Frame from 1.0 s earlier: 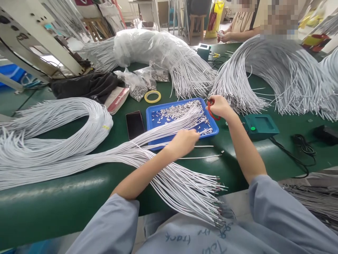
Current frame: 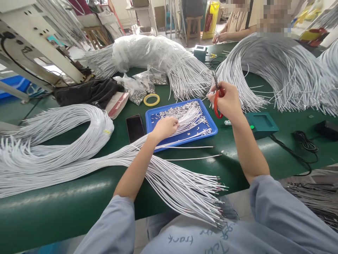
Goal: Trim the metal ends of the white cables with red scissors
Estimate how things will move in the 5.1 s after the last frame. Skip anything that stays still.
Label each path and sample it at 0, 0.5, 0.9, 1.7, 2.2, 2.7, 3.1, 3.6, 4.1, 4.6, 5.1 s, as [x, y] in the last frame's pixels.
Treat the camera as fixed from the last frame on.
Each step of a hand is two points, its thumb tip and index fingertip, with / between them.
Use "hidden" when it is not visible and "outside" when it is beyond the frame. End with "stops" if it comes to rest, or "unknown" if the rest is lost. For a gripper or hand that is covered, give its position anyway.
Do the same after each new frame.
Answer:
red-handled scissors: [218, 95] [219, 94] [214, 103] [209, 116] [197, 122] [198, 123] [199, 124] [212, 117] [209, 122] [212, 120] [212, 117]
white cable: [176, 124] [180, 120] [188, 122] [182, 116] [181, 116] [183, 118] [184, 120] [184, 116] [191, 121] stops
left hand: [177, 124]/[176, 129] [182, 120]/[182, 124] [194, 124]/[195, 126] [185, 119]/[189, 120] [182, 118]/[187, 120] [183, 120]/[189, 121] [184, 119]/[187, 122] [186, 118]/[186, 119] [195, 123]/[191, 125] [191, 120]/[186, 123] [190, 122]/[193, 128]
right hand: [209, 96]/[212, 95] [210, 95]/[214, 93] [195, 106]/[203, 100] [190, 116]/[198, 110] [184, 128]/[188, 118] [192, 128]/[190, 122] [197, 130]/[194, 127] [191, 115]/[198, 113] [186, 122]/[199, 120] [192, 119]/[200, 117] [192, 118]/[203, 117]

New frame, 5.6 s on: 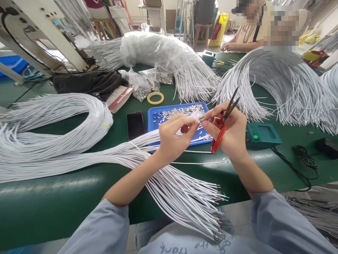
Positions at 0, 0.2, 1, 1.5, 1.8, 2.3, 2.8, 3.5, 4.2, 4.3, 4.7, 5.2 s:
red-handled scissors: [223, 123] [224, 121] [214, 113] [222, 100] [225, 97] [223, 98] [225, 98] [232, 95] [231, 104] [230, 105] [232, 108] [227, 114]
white cable: [198, 121] [188, 114] [194, 155] [195, 158] stops
white cable: hidden hidden hidden hidden hidden [191, 138] [195, 130] [195, 117] [201, 123] stops
left hand: [199, 123]/[197, 128] [192, 115]/[189, 120] [200, 145]/[197, 148] [187, 138]/[187, 140] [188, 139]/[189, 142] [189, 138]/[189, 142] [195, 132]/[195, 136] [199, 120]/[207, 126] [206, 127]/[205, 129] stops
right hand: [201, 123]/[212, 121] [203, 119]/[212, 116] [208, 112]/[209, 112] [209, 99]/[212, 98] [212, 97]/[214, 95] [209, 98]/[214, 96] [210, 97]/[216, 97] [216, 95]/[219, 94] [206, 115]/[213, 104] [205, 117]/[212, 106] [206, 121]/[212, 110] [201, 126]/[209, 111]

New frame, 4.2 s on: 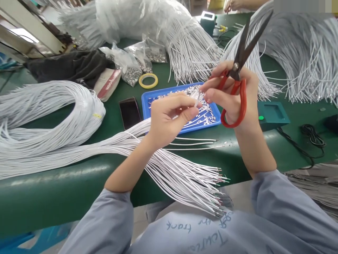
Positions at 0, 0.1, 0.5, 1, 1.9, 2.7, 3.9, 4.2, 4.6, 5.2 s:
red-handled scissors: [236, 75] [234, 76] [238, 80] [230, 89] [226, 90] [202, 110] [227, 93] [229, 97] [227, 100] [233, 94]
white cable: [196, 104] [198, 103] [196, 104] [195, 105] [191, 100] [184, 98] [190, 102] [194, 107] [196, 107] [194, 102]
left hand: [203, 109]/[202, 112] [204, 109]/[202, 113] [204, 109]/[202, 114] [206, 109]/[202, 115] [204, 104]/[191, 112] [201, 104]/[186, 109] [200, 109]/[194, 110] [203, 108]/[199, 117] [205, 111]/[203, 116] [202, 106]/[195, 112]
right hand: [203, 94]/[212, 77] [202, 96]/[210, 80] [203, 101]/[211, 85] [197, 107]/[206, 87] [202, 100]/[205, 81] [192, 111]/[186, 97] [202, 99]/[205, 82] [201, 104]/[203, 84] [202, 106]/[203, 89] [207, 99]/[211, 84]

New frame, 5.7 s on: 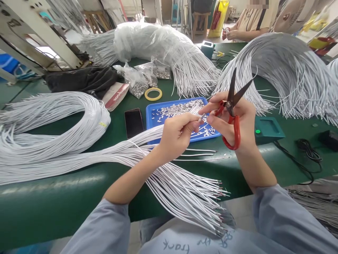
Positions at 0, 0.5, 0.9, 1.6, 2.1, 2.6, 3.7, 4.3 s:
red-handled scissors: [230, 109] [230, 111] [216, 104] [223, 100] [234, 116] [229, 122] [228, 114] [225, 116]
white cable: [199, 119] [200, 119] [194, 117] [197, 117] [200, 122] [198, 125] [199, 122] [199, 122]
left hand: [203, 122]/[201, 132] [208, 125]/[199, 128] [197, 116]/[198, 125] [204, 121]/[198, 125] [202, 123]/[198, 127] [203, 123]/[196, 128] [209, 129]/[199, 129] [204, 125]/[199, 129]
right hand: [205, 119]/[209, 106] [206, 120]/[209, 108] [204, 109]/[203, 100] [202, 108]/[207, 99] [206, 124]/[215, 110] [204, 128]/[212, 117] [202, 122]/[211, 112] [204, 124]/[208, 109]

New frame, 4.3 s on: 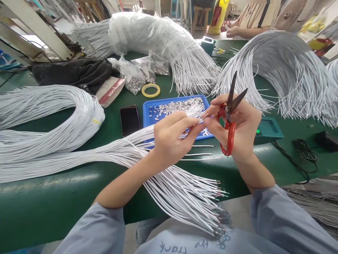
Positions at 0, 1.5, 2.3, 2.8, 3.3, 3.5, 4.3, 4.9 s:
red-handled scissors: [229, 115] [229, 113] [230, 112] [229, 113] [226, 118] [224, 120] [221, 118] [230, 106]
right hand: [205, 123]/[210, 107] [205, 118]/[211, 107] [208, 122]/[211, 109] [208, 122]/[212, 109] [206, 122]/[209, 113] [205, 123]/[208, 114] [206, 122]/[205, 112] [207, 111]/[214, 102]

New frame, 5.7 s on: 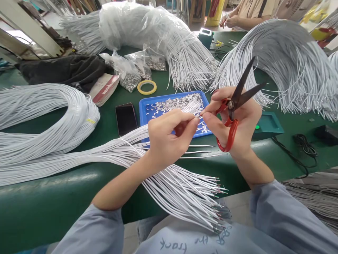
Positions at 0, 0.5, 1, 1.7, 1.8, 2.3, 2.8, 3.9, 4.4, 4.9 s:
red-handled scissors: [231, 107] [235, 120] [237, 118] [235, 108] [234, 107] [228, 105] [231, 103] [236, 104] [230, 102] [231, 101]
left hand: [199, 119]/[196, 126] [202, 120]/[198, 124] [199, 123]/[198, 126] [201, 125]/[199, 134] [200, 124]/[199, 134] [202, 121]/[197, 138] [200, 123]/[199, 136] [202, 126]/[201, 128] [206, 122]/[200, 124] [203, 123]/[200, 131]
right hand: [204, 115]/[212, 104] [205, 122]/[214, 115] [207, 121]/[214, 111] [205, 118]/[212, 106] [204, 117]/[211, 105] [199, 118]/[206, 102] [201, 116]/[210, 101] [203, 116]/[213, 102] [203, 110]/[211, 100] [200, 115]/[211, 98]

